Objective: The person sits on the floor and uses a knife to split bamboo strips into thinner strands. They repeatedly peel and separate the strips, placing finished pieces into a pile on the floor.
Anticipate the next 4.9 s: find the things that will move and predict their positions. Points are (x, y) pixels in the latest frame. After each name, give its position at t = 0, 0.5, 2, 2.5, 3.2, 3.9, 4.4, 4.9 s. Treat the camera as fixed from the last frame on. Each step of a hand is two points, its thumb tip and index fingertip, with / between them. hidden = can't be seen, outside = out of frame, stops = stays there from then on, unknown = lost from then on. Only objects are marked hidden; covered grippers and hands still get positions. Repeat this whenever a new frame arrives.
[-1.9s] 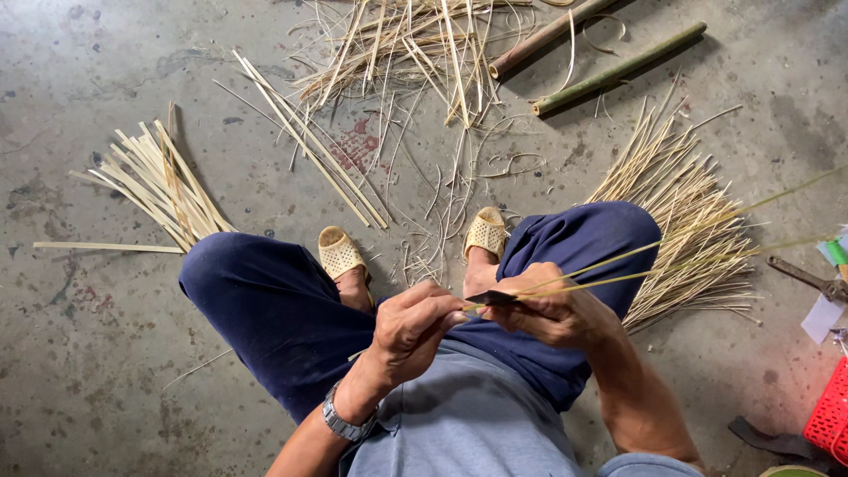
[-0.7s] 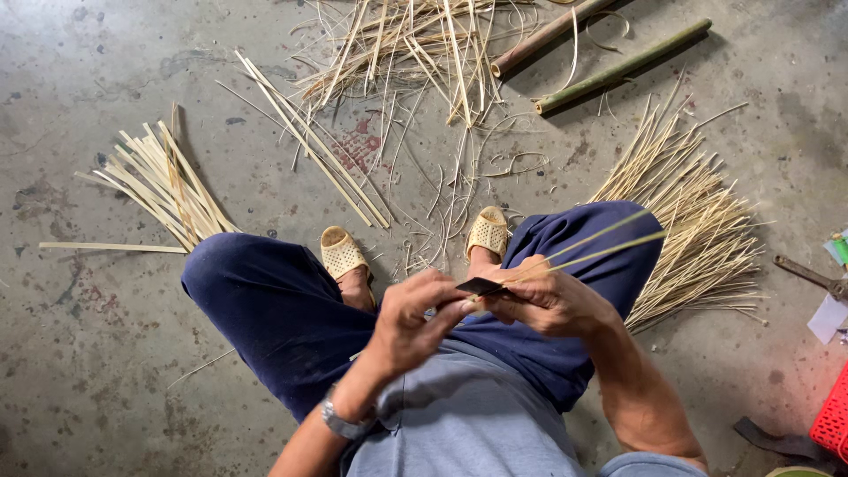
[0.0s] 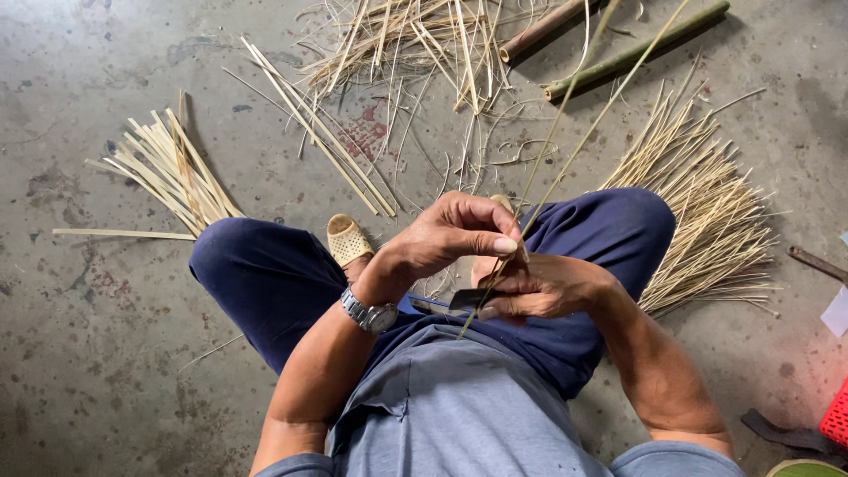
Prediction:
knife: (470, 301) (508, 304) (625, 244) (596, 259) hidden hidden (639, 190) (474, 202)
pair of thin split bamboo strands: (550, 179) (445, 206) hidden hidden hidden hidden hidden hidden
narrow bamboo strip: (344, 143) (344, 143) (344, 143) (344, 143) (344, 143) (306, 151) (314, 127) (314, 104)
left hand: (507, 245)/(511, 246) (435, 164)/(442, 164) (405, 239)/(403, 240) (405, 229)/(403, 236) (378, 209)/(373, 219) (370, 208)/(365, 211) (397, 165)/(401, 165) (413, 195)/(418, 190)
right hand: (487, 315)/(488, 308) (511, 343)/(499, 334) (617, 209)/(617, 216) (571, 228)/(576, 233) (557, 236)/(561, 243) (582, 228)/(583, 242) (606, 184)/(611, 203) (443, 215)/(443, 209)

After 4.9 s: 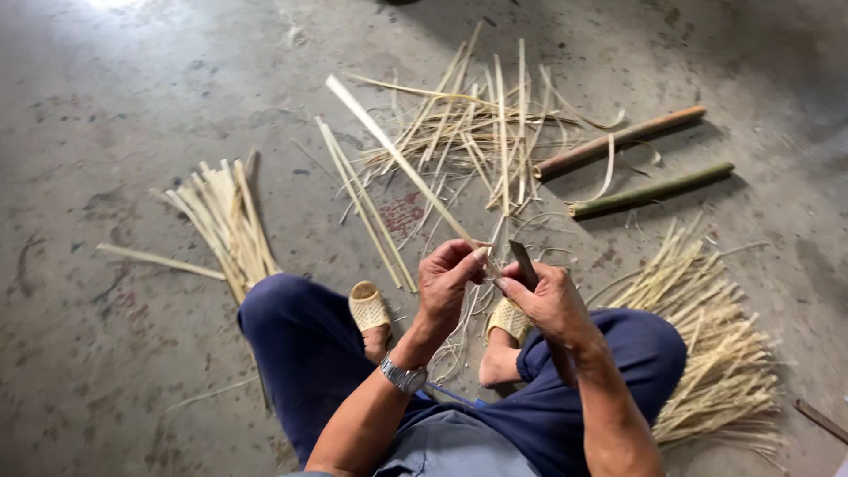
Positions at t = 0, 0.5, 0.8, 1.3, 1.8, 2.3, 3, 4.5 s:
knife: (529, 274) (505, 319) (481, 339) (487, 340) (483, 337) (470, 329) (452, 326) (552, 335)
narrow bamboo strip: (404, 162) (319, 231) (319, 231) (319, 231) (320, 243) (365, 214) (365, 214) hidden
wide flat bamboo strip: hidden hidden hidden hidden hidden hidden (260, 293) (362, 257)
left hand: (476, 256)/(480, 252) (460, 308)/(452, 284) (215, 308)/(219, 291) (332, 281)/(326, 281) (350, 249)/(322, 246) (284, 263)/(273, 261) (284, 302)/(272, 303) (298, 215)/(303, 208)
right hand: (499, 280)/(499, 274) (479, 301)/(480, 308) (456, 330)/(462, 340) (473, 343)/(476, 351) (461, 339)/(463, 341) (441, 331)/(443, 331) (418, 329)/(423, 325) (529, 341)/(523, 348)

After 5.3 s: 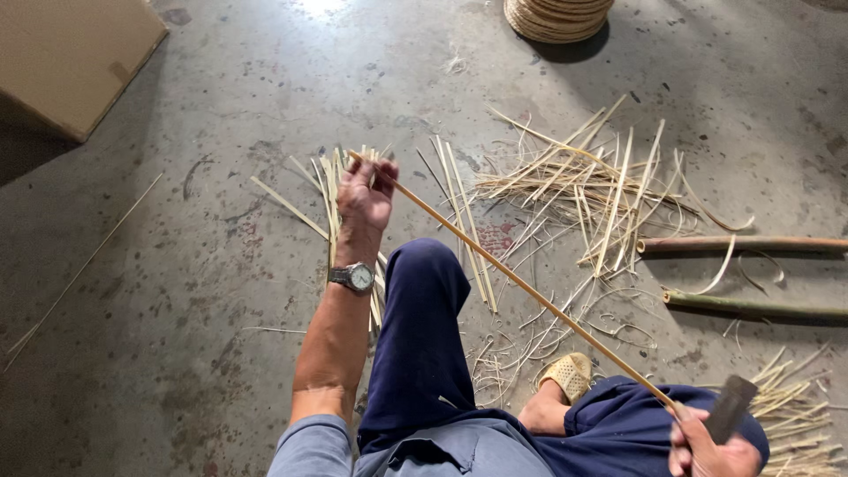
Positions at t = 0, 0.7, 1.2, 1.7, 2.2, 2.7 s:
knife: (727, 411) (649, 422) (626, 421) (602, 420) (592, 434) (581, 457)
wide flat bamboo strip: (510, 276) (524, 292) (540, 310) (538, 305) (535, 298) (541, 296)
left hand: (363, 155)/(365, 153) (578, 374)/(601, 348) (588, 406)/(610, 380) (580, 409)/(602, 383) (578, 414)/(602, 390) (577, 427)/(600, 404)
right hand: (685, 412)/(677, 414) (638, 434)/(620, 406) (608, 430)/(615, 404) (598, 432)/(601, 405) (597, 443)/(596, 410) (595, 461)/(595, 429)

